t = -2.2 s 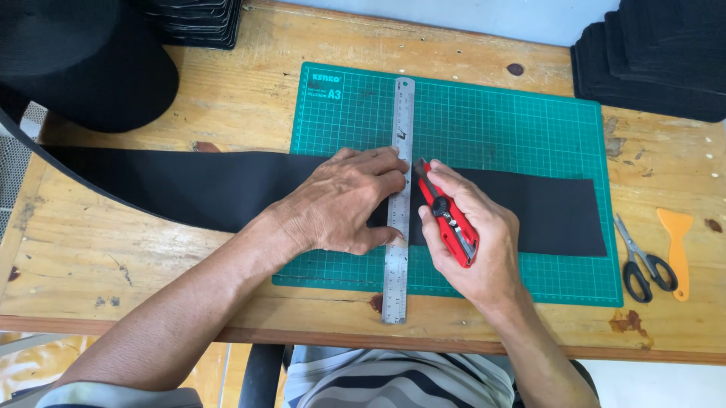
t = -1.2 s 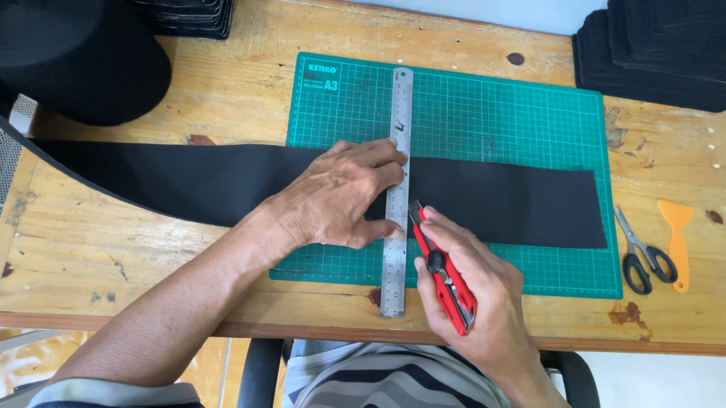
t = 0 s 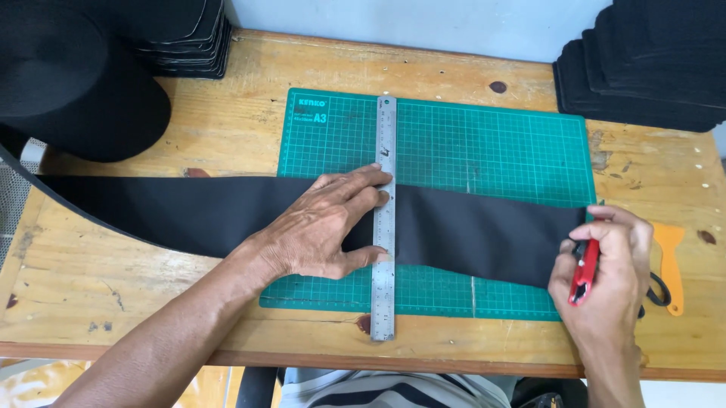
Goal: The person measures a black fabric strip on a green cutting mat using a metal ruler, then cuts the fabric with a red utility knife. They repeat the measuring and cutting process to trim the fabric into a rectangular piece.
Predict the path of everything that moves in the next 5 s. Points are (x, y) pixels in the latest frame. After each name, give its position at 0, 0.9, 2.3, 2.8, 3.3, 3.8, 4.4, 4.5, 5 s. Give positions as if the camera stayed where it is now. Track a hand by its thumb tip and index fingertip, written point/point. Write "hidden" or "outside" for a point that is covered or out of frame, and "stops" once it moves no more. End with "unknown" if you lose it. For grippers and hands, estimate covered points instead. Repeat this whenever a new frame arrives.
red utility knife: (586, 258) (594, 245) (492, 241) (447, 235) (426, 249) (427, 276) (596, 249) (587, 251) (651, 261)
rectangular black fabric piece: (491, 236) (496, 227) (500, 220) (500, 220) (500, 220) (500, 220) (489, 227) (495, 224) (479, 216)
right hand: (578, 253)/(573, 237) (596, 238)/(588, 224) (450, 239)/(476, 226) (416, 223)/(419, 200) (401, 230)/(398, 208) (397, 258)/(397, 233) (563, 224)/(585, 221) (586, 236)/(585, 223) (632, 223)/(656, 217)

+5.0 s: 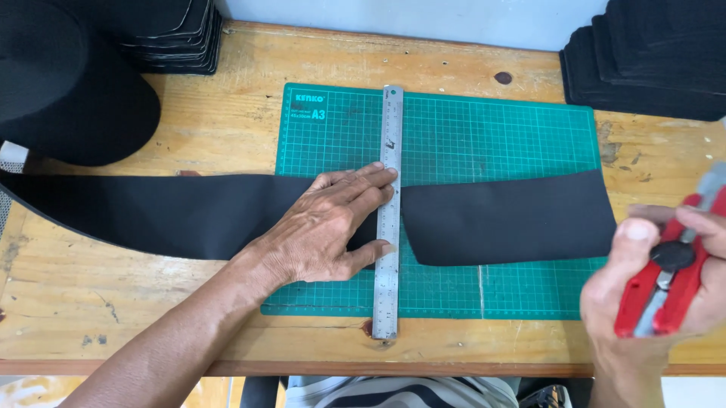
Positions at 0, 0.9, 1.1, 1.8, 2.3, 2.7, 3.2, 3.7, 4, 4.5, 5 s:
red utility knife: (672, 263) (527, 259) (524, 261) (524, 259) (476, 242) (486, 240) (484, 251) stops
rectangular black fabric piece: (508, 220) (508, 220) (508, 220) (508, 220) (523, 219) (522, 209) (521, 219) stops
left hand: (391, 249)/(391, 195) (388, 260)/(394, 195) (388, 259)/(394, 195) (386, 257)/(392, 195) (386, 251)/(393, 181) (389, 250)/(393, 180) (387, 250)/(394, 181) (388, 252)/(397, 183) stops
right hand: (651, 223)/(677, 216) (493, 247)/(508, 219) (491, 251)/(508, 217) (491, 248)/(507, 218) (448, 246)/(455, 223) (454, 242)/(466, 223) (455, 252)/(465, 234) stops

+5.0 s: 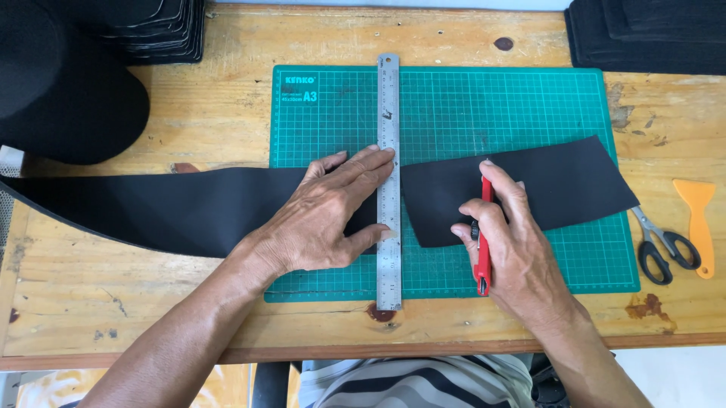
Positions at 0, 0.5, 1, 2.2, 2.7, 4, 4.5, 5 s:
red utility knife: (484, 231) (485, 231) (457, 217) (424, 247) (624, 189) outside (656, 275) (630, 275)
metal ruler: (389, 182) (389, 183) (389, 183) (389, 184) (388, 184) (381, 181) (311, 130) (311, 124)
long black fabric strip: (195, 213) (195, 213) (195, 213) (195, 213) (195, 213) (186, 210) (145, 182) (151, 184)
rectangular black fabric piece: (521, 192) (522, 192) (517, 193) (517, 193) (507, 195) (608, 239) (562, 208) (548, 204)
left hand: (387, 235)/(394, 165) (388, 236)/(395, 164) (387, 236)/(394, 166) (389, 233)/(393, 169) (387, 236)/(392, 167) (378, 225)/(377, 148) (311, 165)/(303, 97) (482, 216)/(439, 181)
right hand: (456, 232)/(462, 213) (457, 233)/(462, 206) (423, 202)/(427, 168) (400, 234)/(401, 197) (579, 170)/(620, 161) (706, 285)/(717, 299) (617, 239)/(646, 252) (589, 245)/(620, 256)

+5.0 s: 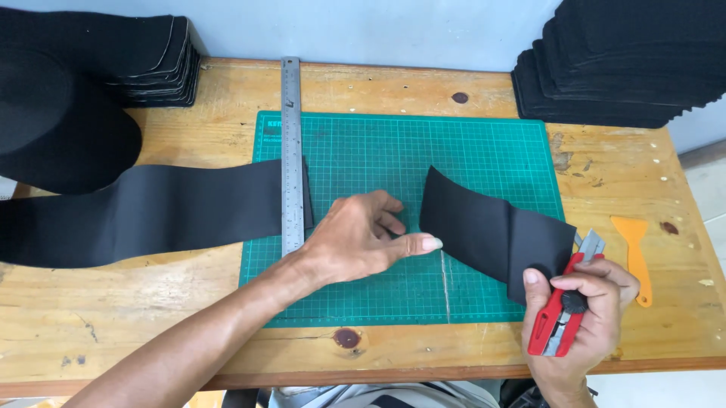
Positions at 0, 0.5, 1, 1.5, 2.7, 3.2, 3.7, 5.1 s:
red utility knife: (567, 298) (593, 249) (495, 176) (489, 164) (532, 206) (535, 203) (538, 204) (547, 181)
rectangular black fabric piece: (496, 235) (467, 188) (411, 183) (402, 204) (410, 162) (417, 178) (423, 187) (444, 172)
left hand: (433, 243)/(404, 214) (362, 161)/(370, 163) (325, 137)/(338, 141) (327, 135)/(336, 124) (349, 131)/(331, 118) (351, 157)/(335, 163) (384, 224)/(387, 215) (331, 189)/(296, 162)
right hand: (533, 271)/(558, 281) (555, 227)/(581, 228) (501, 188)/(518, 169) (496, 177)/(508, 152) (493, 182)/(518, 180) (545, 206)/(531, 196) (554, 178)/(548, 156) (491, 208)/(486, 186)

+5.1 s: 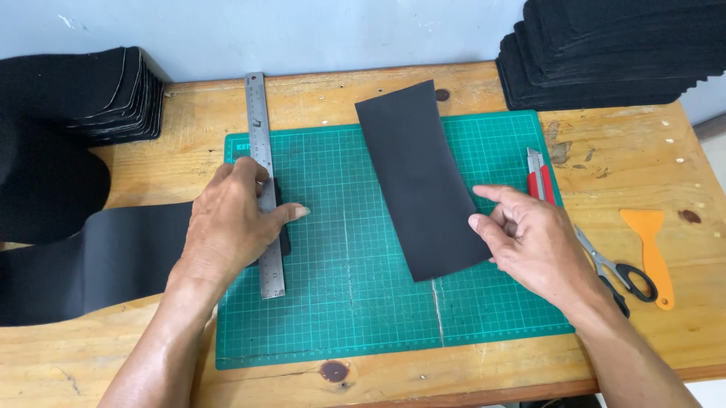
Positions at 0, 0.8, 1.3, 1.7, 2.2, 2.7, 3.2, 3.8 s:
metal ruler: (264, 186) (266, 185) (265, 187) (274, 186) (280, 183) (285, 177) stops
long black fabric strip: (110, 257) (110, 257) (110, 257) (110, 257) (107, 259) (72, 276) (56, 270) (44, 266)
rectangular black fabric piece: (422, 184) (428, 178) (428, 181) (428, 181) (430, 179) (432, 170) stops
left hand: (302, 213)/(264, 187) (283, 205)/(254, 168) (285, 204)/(245, 167) (289, 195)/(253, 164) (285, 257)/(312, 206) (260, 269)/(252, 217) (130, 136)/(74, 120) (166, 167)/(138, 150)
right hand: (475, 220)/(470, 193) (482, 220)/(478, 205) (474, 222)/(477, 212) (475, 222)/(475, 213) (478, 226)/(465, 226) (470, 237)/(465, 224) stops

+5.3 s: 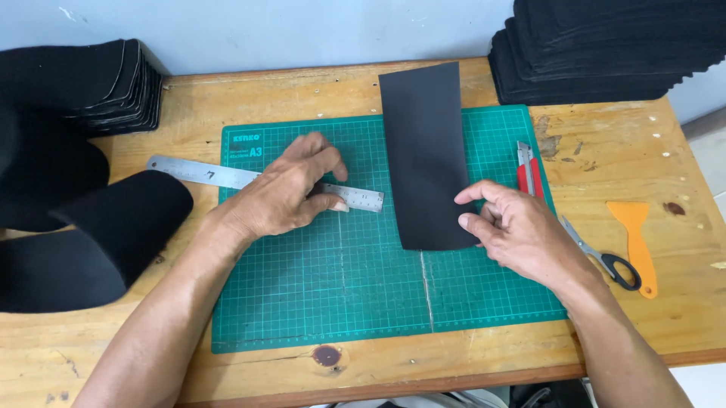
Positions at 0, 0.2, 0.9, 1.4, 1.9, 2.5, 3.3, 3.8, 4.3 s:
metal ruler: (265, 184) (264, 185) (321, 219) (330, 221) (336, 244) (338, 248) stops
left hand: (339, 204)/(342, 183) (338, 205)/(342, 184) (404, 214)/(416, 218) (362, 228)/(367, 230) (377, 245)/(381, 243) (381, 254)/(398, 230) (383, 255)/(401, 235) stops
right hand: (472, 222)/(457, 203) (471, 222)/(457, 202) (473, 221)/(457, 205) (470, 224)/(456, 209) (466, 223)/(458, 209) (462, 236)/(460, 224) (468, 237)/(463, 226) stops

